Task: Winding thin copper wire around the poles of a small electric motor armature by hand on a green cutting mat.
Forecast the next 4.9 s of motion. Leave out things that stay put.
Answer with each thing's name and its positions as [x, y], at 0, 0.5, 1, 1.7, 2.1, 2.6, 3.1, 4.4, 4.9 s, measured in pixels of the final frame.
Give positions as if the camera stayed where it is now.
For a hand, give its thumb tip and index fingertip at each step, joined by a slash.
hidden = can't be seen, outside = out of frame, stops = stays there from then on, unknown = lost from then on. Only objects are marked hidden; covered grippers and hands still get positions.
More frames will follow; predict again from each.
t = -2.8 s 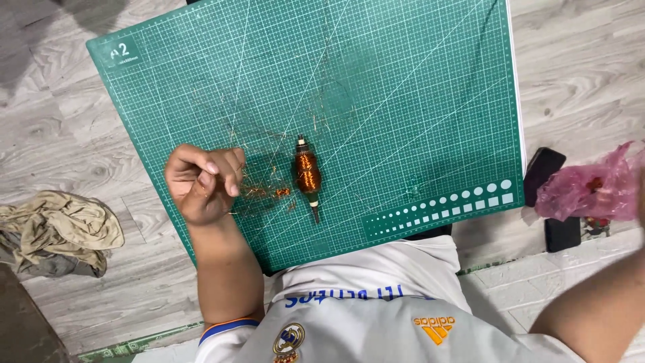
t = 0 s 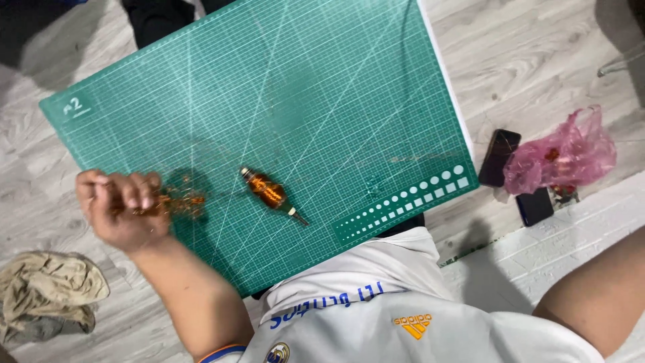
tangle of thin copper wire: [176, 199] [174, 181] stops
left hand: [103, 184]/[106, 184] [115, 210]/[128, 185] [253, 241]/[244, 197] [327, 168]/[305, 170] [287, 199]/[266, 190] [76, 174]/[99, 155] [45, 260]/[83, 239] [279, 148]/[238, 76] [196, 145]/[197, 138]

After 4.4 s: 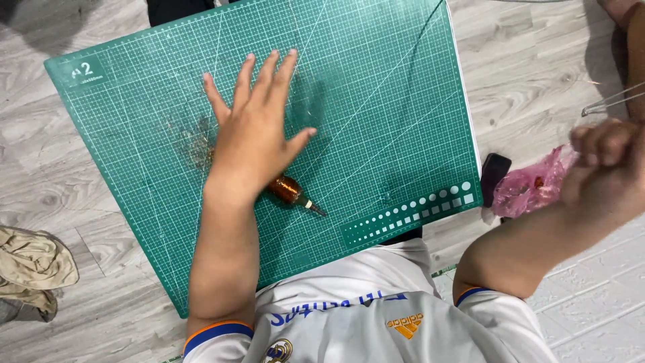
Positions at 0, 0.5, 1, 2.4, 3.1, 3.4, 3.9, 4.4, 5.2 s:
tangle of thin copper wire: [200, 146] [200, 146] [217, 158] hidden [237, 146] [239, 142] [244, 142] [255, 147] [240, 144]
left hand: [317, 132]/[292, 52] [238, 116]/[238, 109] [216, 149]/[215, 150] [239, 116]/[234, 82] [232, 147]/[238, 138] [229, 140]/[233, 135] [234, 137]/[235, 133] [246, 137]/[247, 137] [226, 129]/[239, 124]

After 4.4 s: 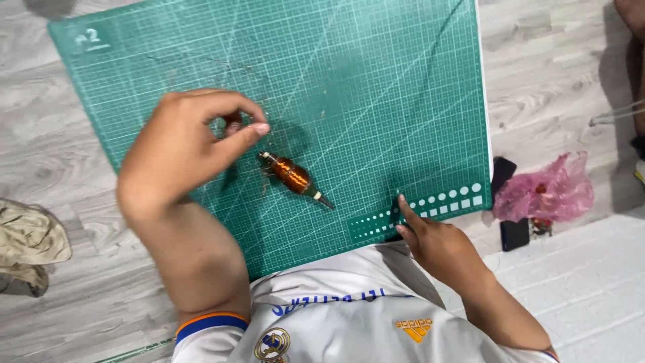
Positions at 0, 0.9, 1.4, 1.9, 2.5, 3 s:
tangle of thin copper wire: [270, 139] [257, 136] [256, 121] [270, 122] [273, 122] [265, 122]
left hand: [263, 129]/[264, 128] [245, 120]/[258, 115] [249, 115]/[234, 110] [267, 136]/[204, 95] [270, 128]/[227, 99] [226, 89]/[162, 69]

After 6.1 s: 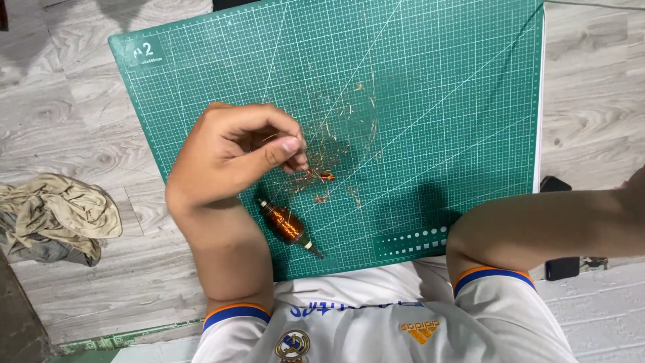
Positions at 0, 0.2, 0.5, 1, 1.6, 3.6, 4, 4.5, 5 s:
copper-wound motor armature: [286, 225] [286, 225] [286, 225] [286, 225] [286, 225] [289, 221] [280, 251] [248, 287] [235, 300]
tangle of thin copper wire: [324, 156] [324, 154] [325, 153] [328, 144] [376, 127] [414, 73] stops
left hand: [298, 143]/[302, 149] [289, 135]/[294, 136] [295, 143]/[301, 146] [309, 133]/[316, 134] [189, 85]/[206, 67] [309, 215]/[287, 196] [298, 243]/[296, 223] [256, 279]/[270, 253] [250, 291]/[261, 270]

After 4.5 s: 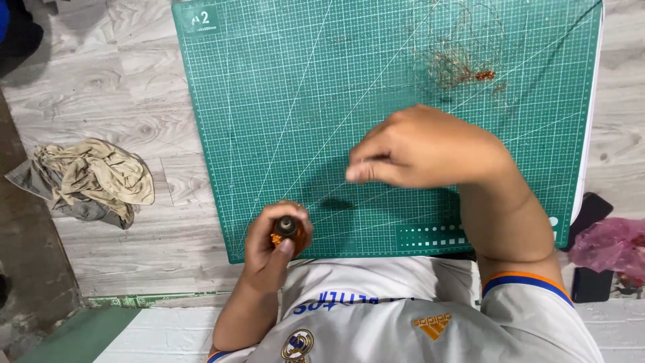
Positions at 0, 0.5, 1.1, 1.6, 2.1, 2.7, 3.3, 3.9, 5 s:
copper-wound motor armature: [285, 234] [274, 241] [264, 211] [336, 217] [373, 157] [392, 159] [435, 189] [234, 116] [30, 135]
tangle of thin copper wire: [459, 65] [459, 65] [459, 65] [459, 65] [459, 65] [459, 65] [459, 65] [459, 65] [494, 49]
left hand: [288, 238]/[303, 218] [283, 245]/[293, 231] [253, 208]/[273, 187] [339, 221]/[351, 197] [361, 173]/[360, 112] [388, 166]/[391, 148] [404, 208]/[427, 128] [155, 97]/[214, 75] outside
right hand: [348, 181]/[359, 182] [334, 233]/[287, 186] [317, 212]/[308, 214] [343, 193]/[334, 193] [369, 155]/[377, 147] [390, 162]/[406, 161] [386, 137]/[421, 143] [395, 144]/[441, 123] [488, 79]/[535, 114]

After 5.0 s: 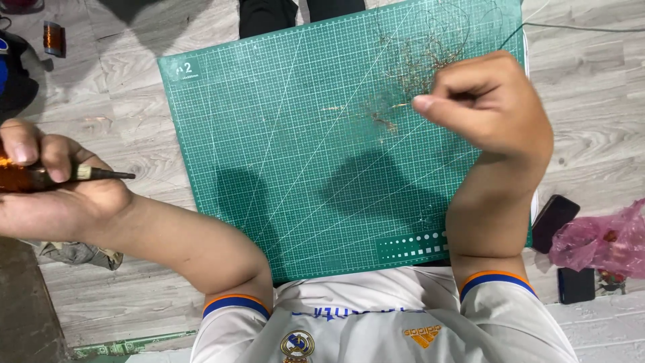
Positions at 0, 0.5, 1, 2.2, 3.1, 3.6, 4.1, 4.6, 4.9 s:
copper-wound motor armature: [18, 175] [16, 177] [292, 152] [329, 157] [132, 101] [169, 108] [329, 151] [286, 134] [280, 130]
tangle of thin copper wire: [415, 76] [412, 86] [409, 116] [409, 116] [426, 149] [413, 135] [405, 138] [400, 140] [388, 142]
left hand: outside outside [313, 149]/[323, 124] [348, 168]/[365, 118] [153, 76]/[130, 75] [214, 91]/[177, 81] [378, 149]/[361, 136] [336, 140]/[311, 127] [326, 141]/[305, 129]
right hand: [414, 100]/[456, 125] [436, 102]/[463, 124] [333, 152]/[325, 132] [342, 146]/[347, 145] [388, 129]/[395, 151] [386, 133]/[360, 97] [379, 123]/[381, 123] [443, 127]/[426, 142] [524, 100]/[489, 131]

